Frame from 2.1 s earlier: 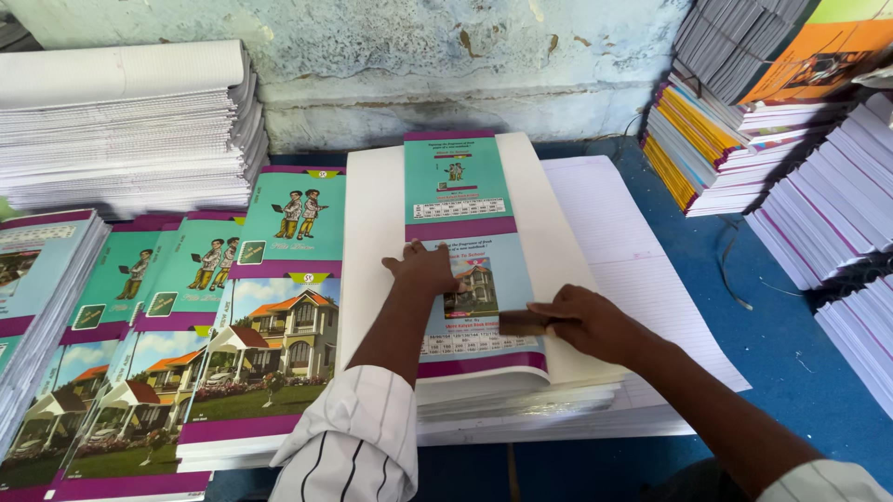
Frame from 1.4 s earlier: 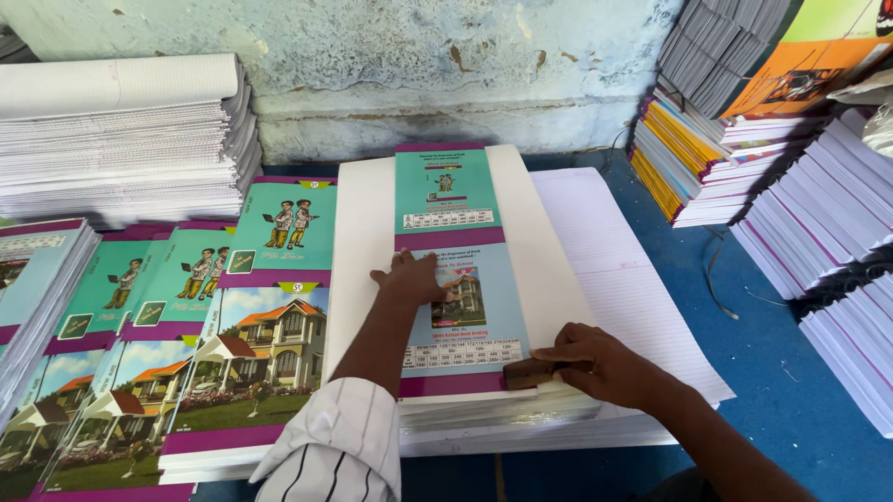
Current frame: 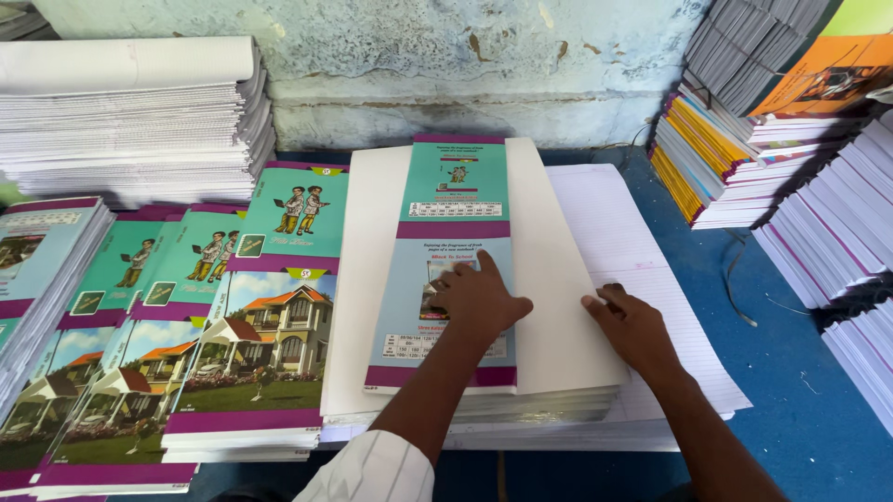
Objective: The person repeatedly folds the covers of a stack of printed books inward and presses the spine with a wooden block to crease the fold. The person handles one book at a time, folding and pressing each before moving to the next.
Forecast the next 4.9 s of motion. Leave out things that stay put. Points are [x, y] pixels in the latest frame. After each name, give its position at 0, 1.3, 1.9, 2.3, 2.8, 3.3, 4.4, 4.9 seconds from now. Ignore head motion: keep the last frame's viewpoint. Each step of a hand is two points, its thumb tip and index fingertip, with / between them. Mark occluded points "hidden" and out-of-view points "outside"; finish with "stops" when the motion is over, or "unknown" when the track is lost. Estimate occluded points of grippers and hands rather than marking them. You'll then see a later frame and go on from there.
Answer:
book with teal and purple cover, white inside: [451, 244] [293, 232] [265, 266] [277, 282] [267, 284] stops
book with teal and purple cover, white inside: [537, 265] [537, 265] [537, 265] [537, 265] [452, 260] [454, 259] [462, 257] [467, 260]
left hand: [521, 308]/[477, 256] [235, 239]/[234, 212] [177, 324]/[181, 299] [195, 341]/[186, 316] [356, 338]/[337, 319] [368, 327]/[334, 304] [348, 310]/[353, 317] [363, 317]/[360, 326]
right hand: [586, 303]/[601, 296] [576, 308]/[594, 300] [571, 318]/[606, 288] [570, 319]/[605, 287] [594, 296]/[601, 305] [574, 311]/[603, 301] [602, 308]/[608, 313] [616, 304]/[614, 296]

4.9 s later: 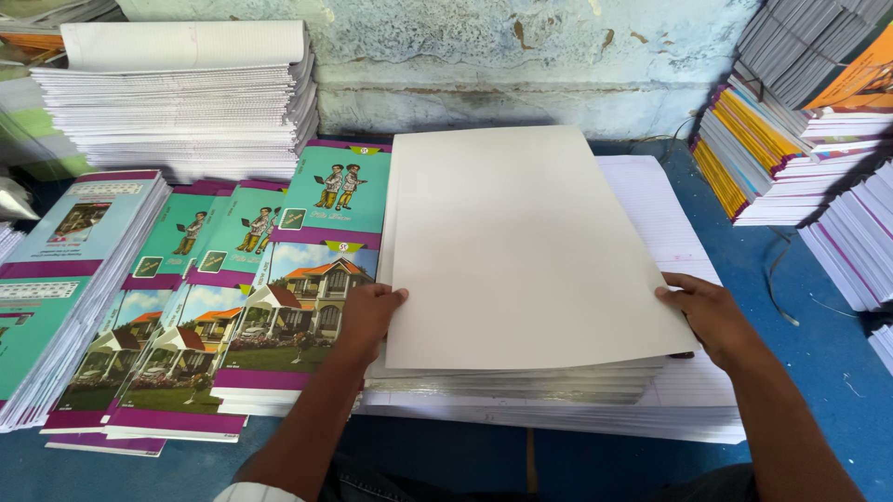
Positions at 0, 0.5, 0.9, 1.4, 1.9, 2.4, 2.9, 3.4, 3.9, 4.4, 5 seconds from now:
book with teal and purple cover, white inside: [511, 240] [539, 243] [546, 243] [538, 249] [531, 244] [520, 220] [496, 213] [494, 218] [488, 221] stops
left hand: [405, 293]/[401, 302] [427, 298]/[419, 271] [432, 292]/[420, 286] [426, 292]/[422, 288] [470, 271]/[462, 269] [466, 231]/[465, 262] [454, 238]/[457, 249] [450, 247]/[446, 257] [442, 259]/[414, 254] [439, 261]/[417, 253] [442, 253]/[438, 247]
right hand: [660, 291]/[658, 284] [696, 277]/[684, 258] [699, 254]/[683, 249] [625, 241]/[637, 221] [545, 253]/[550, 215] [484, 291]/[479, 251] [495, 239]/[493, 210] [488, 228]/[506, 190] [477, 237]/[493, 197] [473, 242]/[490, 201] [475, 245]/[492, 207]

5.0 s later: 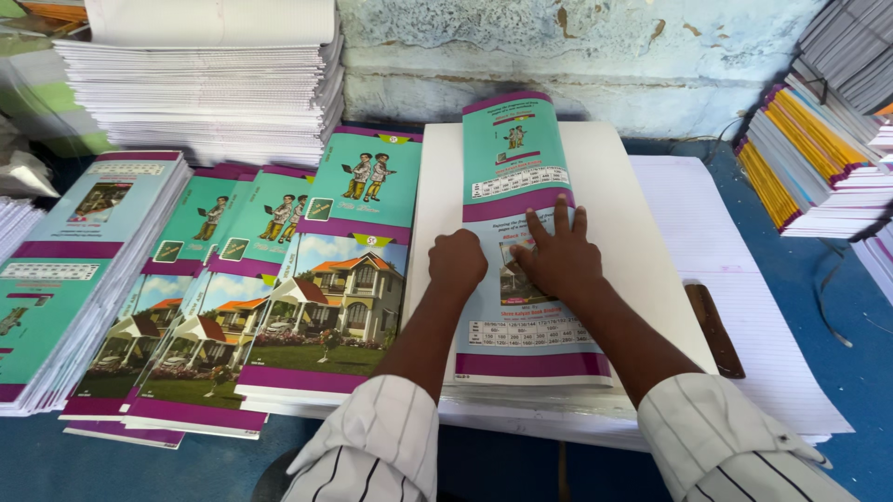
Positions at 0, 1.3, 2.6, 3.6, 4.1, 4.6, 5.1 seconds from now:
dark brown wooden block: [713, 329] [713, 329] [640, 234] [580, 221] [572, 177] [572, 141] [572, 126]
left hand: [474, 255]/[470, 248] [508, 298]/[501, 242] [511, 302]/[507, 242] [510, 302]/[502, 248] [511, 301]/[502, 246] [513, 304]/[503, 240] [515, 309]/[503, 240]
right hand: [513, 250]/[532, 209] [599, 235]/[599, 218] [639, 247]/[634, 225] [592, 243]/[577, 213] [581, 202]/[572, 174] [575, 169]/[577, 142] [575, 151]/[581, 129]

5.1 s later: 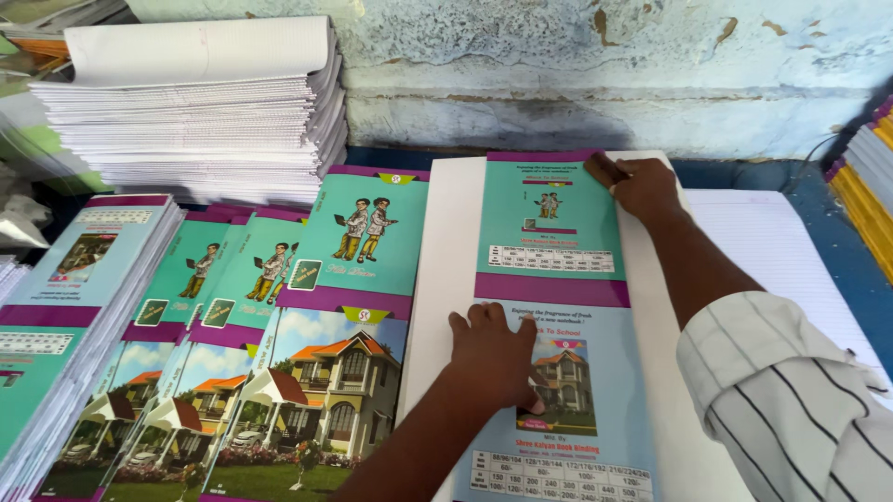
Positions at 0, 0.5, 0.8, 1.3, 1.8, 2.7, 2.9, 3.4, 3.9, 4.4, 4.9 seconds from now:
dark brown wooden block: [610, 173] [608, 159] [610, 167] [609, 205] [610, 259] [615, 306] [613, 304] [617, 352] [626, 420] outside outside
left hand: [537, 416]/[523, 318] [537, 416]/[520, 319] [536, 418]/[521, 319] [534, 407]/[522, 314] [530, 400]/[519, 316] [531, 394]/[520, 311] stops
right hand: [613, 189]/[620, 161] [605, 162]/[613, 161] [614, 183]/[612, 158] [615, 224]/[614, 191] [617, 276]/[613, 241] [624, 322]/[615, 283] [629, 320]/[616, 282] [638, 370]/[614, 329] [657, 437]/[618, 393] outside/[623, 495] outside

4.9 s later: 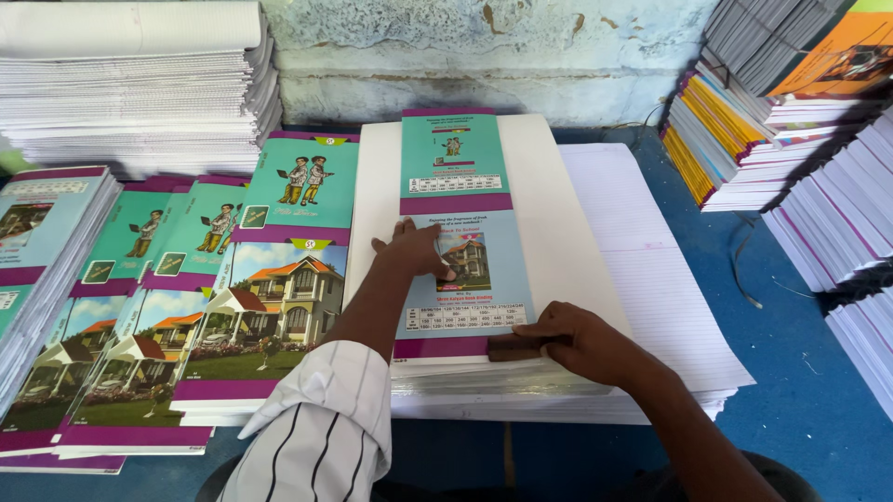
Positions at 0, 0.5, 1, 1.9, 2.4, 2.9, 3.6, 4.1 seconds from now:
dark brown wooden block: [522, 346] [607, 275] [639, 302] [620, 288] stops
book with teal and purple cover, white inside: [459, 219] [460, 220] [459, 219] [433, 222] [385, 196] [313, 189] [283, 245] [282, 248]
left hand: [452, 284]/[438, 227] [449, 285]/[436, 226] [469, 270]/[466, 241] [491, 276]/[468, 262] [403, 243]/[396, 213] [293, 220]/[283, 188] [210, 277]/[209, 254] [244, 309]/[222, 278]
right hand: [548, 353]/[516, 331] [611, 279]/[607, 248] [643, 302]/[644, 280] [590, 284]/[596, 266] [590, 284]/[598, 266] [588, 284]/[595, 265] [588, 287]/[595, 270] [589, 284]/[601, 275]

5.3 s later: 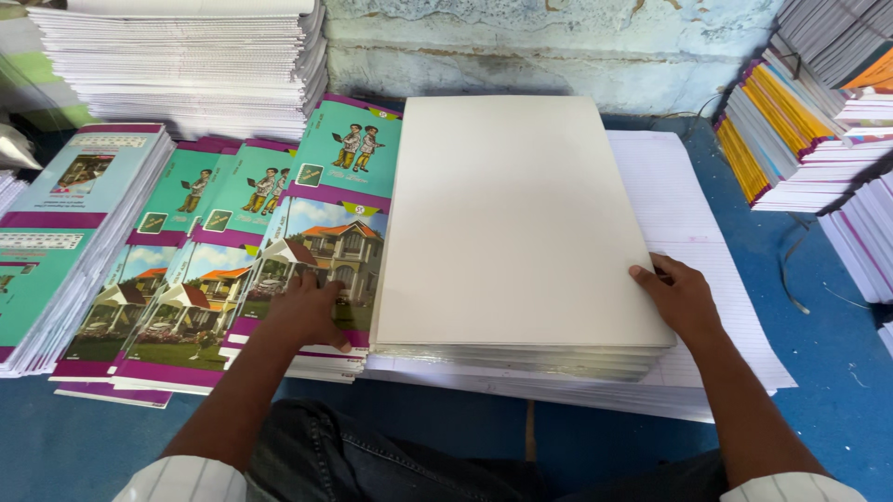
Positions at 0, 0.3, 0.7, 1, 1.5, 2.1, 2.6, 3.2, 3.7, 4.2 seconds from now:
book with teal and purple cover, white inside: [509, 213] [511, 214] [513, 213] [517, 214] [517, 206] [525, 217] [556, 219] [574, 223] [567, 222] [554, 222]
left hand: [348, 352]/[342, 285] [366, 292]/[360, 268] [400, 280]/[382, 278] [399, 275]/[384, 277] [395, 249]/[397, 254] [410, 268]/[393, 231] [441, 270]/[421, 236] [462, 276]/[439, 245] [463, 268]/[461, 243] [484, 260]/[487, 248]
right hand: [630, 270]/[641, 260] [633, 270]/[645, 257] [639, 267]/[649, 251] [658, 260]/[660, 249] [659, 260]/[657, 252] [663, 263]/[663, 247] [711, 244]/[696, 231] [736, 225]/[707, 216] [684, 211]/[668, 197] [582, 236]/[582, 205]

